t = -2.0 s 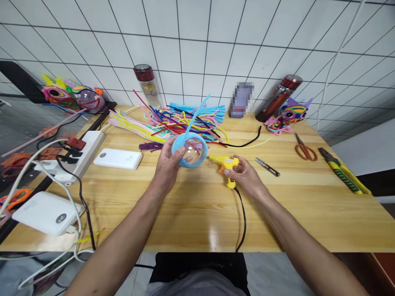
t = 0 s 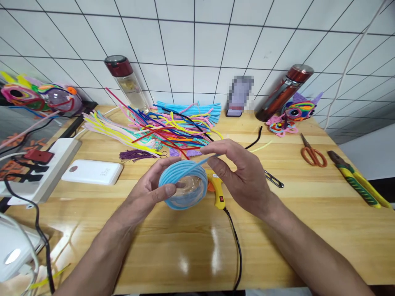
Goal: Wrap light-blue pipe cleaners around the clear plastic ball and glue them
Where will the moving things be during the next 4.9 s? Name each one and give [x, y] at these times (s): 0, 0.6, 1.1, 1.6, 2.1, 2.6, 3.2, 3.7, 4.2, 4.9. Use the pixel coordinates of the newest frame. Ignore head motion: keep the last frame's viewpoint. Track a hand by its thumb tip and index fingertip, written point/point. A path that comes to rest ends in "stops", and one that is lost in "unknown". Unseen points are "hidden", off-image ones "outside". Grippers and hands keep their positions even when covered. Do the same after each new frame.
clear plastic ball wrapped in light-blue pipe cleaners: [183, 185] [188, 188] [184, 186] [182, 188] [184, 186] [183, 185] [181, 182] [178, 178] [176, 173] [179, 172]
left hand: [175, 184]/[180, 160] [181, 188]/[185, 163] [176, 187]/[181, 161] [175, 186]/[181, 159] [179, 187]/[185, 160] [180, 186]/[185, 160] [176, 180]/[181, 157] [173, 175]/[177, 155] [170, 173]/[172, 153] [171, 178]/[173, 150]
right hand: [209, 158]/[199, 156] [213, 161]/[206, 159] [205, 176]/[195, 161] [202, 170]/[193, 160] [196, 174]/[189, 168] [195, 177]/[185, 174] [195, 178]/[184, 170] [195, 176]/[183, 167] [190, 178]/[181, 163] [178, 189]/[183, 159]

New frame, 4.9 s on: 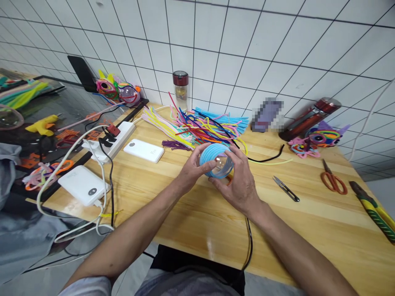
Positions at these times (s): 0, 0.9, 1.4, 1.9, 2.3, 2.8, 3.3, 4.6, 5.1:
clear plastic ball wrapped in light-blue pipe cleaners: [217, 161] [218, 162] [214, 166] [212, 169] [210, 171] [209, 171] [210, 173] [210, 165] [211, 165]
left hand: [216, 161]/[211, 145] [216, 165]/[213, 146] [211, 159]/[209, 153] [212, 159]/[212, 153] [211, 161]/[210, 156] [211, 160]/[213, 155] [212, 161]/[214, 157] [208, 156]/[207, 150] [209, 157]/[209, 149]
right hand: [211, 175]/[224, 151] [216, 174]/[223, 151] [215, 180]/[216, 157] [215, 183]/[212, 161] [216, 186]/[211, 163] [215, 187]/[210, 162] [216, 186]/[209, 162] [212, 180]/[217, 153] [212, 178]/[217, 153]

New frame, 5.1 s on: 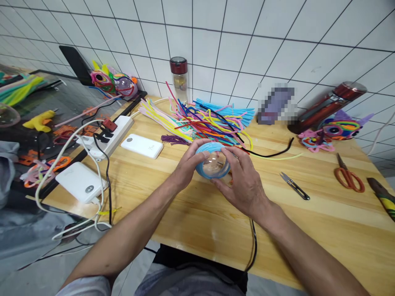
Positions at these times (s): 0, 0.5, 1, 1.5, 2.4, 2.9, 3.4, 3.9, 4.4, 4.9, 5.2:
left hand: [209, 152]/[210, 143] [210, 152]/[210, 143] [210, 152]/[209, 142] [213, 155]/[210, 145] [213, 154]/[208, 148] [212, 154]/[209, 148] [218, 165]/[214, 144] [217, 164]/[213, 145] stops

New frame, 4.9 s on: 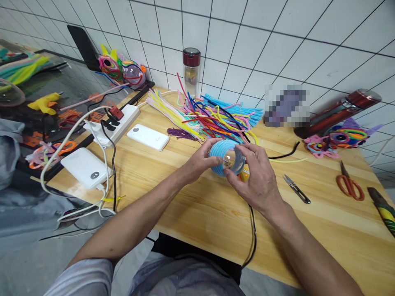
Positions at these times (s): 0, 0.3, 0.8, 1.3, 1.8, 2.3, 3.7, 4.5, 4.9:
left hand: [226, 159]/[222, 142] [225, 158]/[224, 143] [225, 157]/[223, 145] [225, 152]/[222, 146] stops

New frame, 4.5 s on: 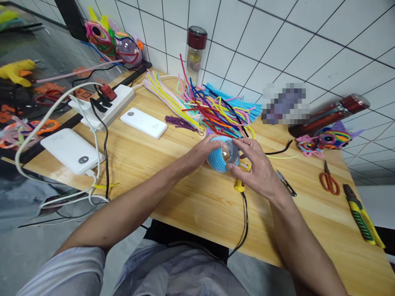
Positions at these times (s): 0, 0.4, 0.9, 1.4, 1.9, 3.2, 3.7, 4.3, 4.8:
clear plastic ball wrapped in light-blue pipe cleaners: [223, 154] [223, 154] [223, 154] [227, 152] [228, 153] [227, 154] [234, 152] stops
left hand: [224, 142]/[225, 139] [225, 143]/[225, 139] [225, 142]/[226, 141] [227, 150]/[224, 138] [228, 150]/[224, 138] [229, 151]/[225, 139] [232, 155]/[230, 135] stops
right hand: [228, 165]/[228, 141] [225, 163]/[228, 140] [226, 163]/[229, 141] [230, 161]/[233, 139] [230, 161]/[232, 139] [230, 160]/[232, 141] [236, 163]/[243, 137] stops

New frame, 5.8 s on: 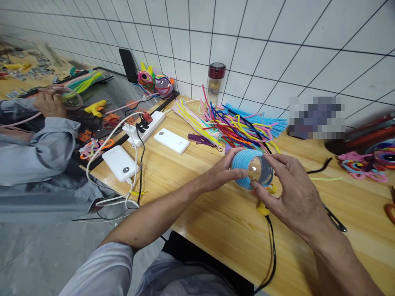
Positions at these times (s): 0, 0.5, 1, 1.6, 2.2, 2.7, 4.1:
clear plastic ball wrapped in light-blue pipe cleaners: [252, 169] [250, 169] [250, 168] [249, 169] [247, 163] stops
left hand: [252, 173]/[248, 152] [251, 172]/[246, 152] [249, 171]/[245, 152] [250, 171]/[245, 153] [251, 178]/[242, 144] [249, 184]/[247, 143] [246, 160]/[239, 145]
right hand: [253, 181]/[258, 153] [253, 180]/[258, 155] [253, 180]/[258, 155] [252, 179]/[257, 154] [251, 178]/[262, 151] [253, 180]/[268, 155] [259, 162]/[253, 166]

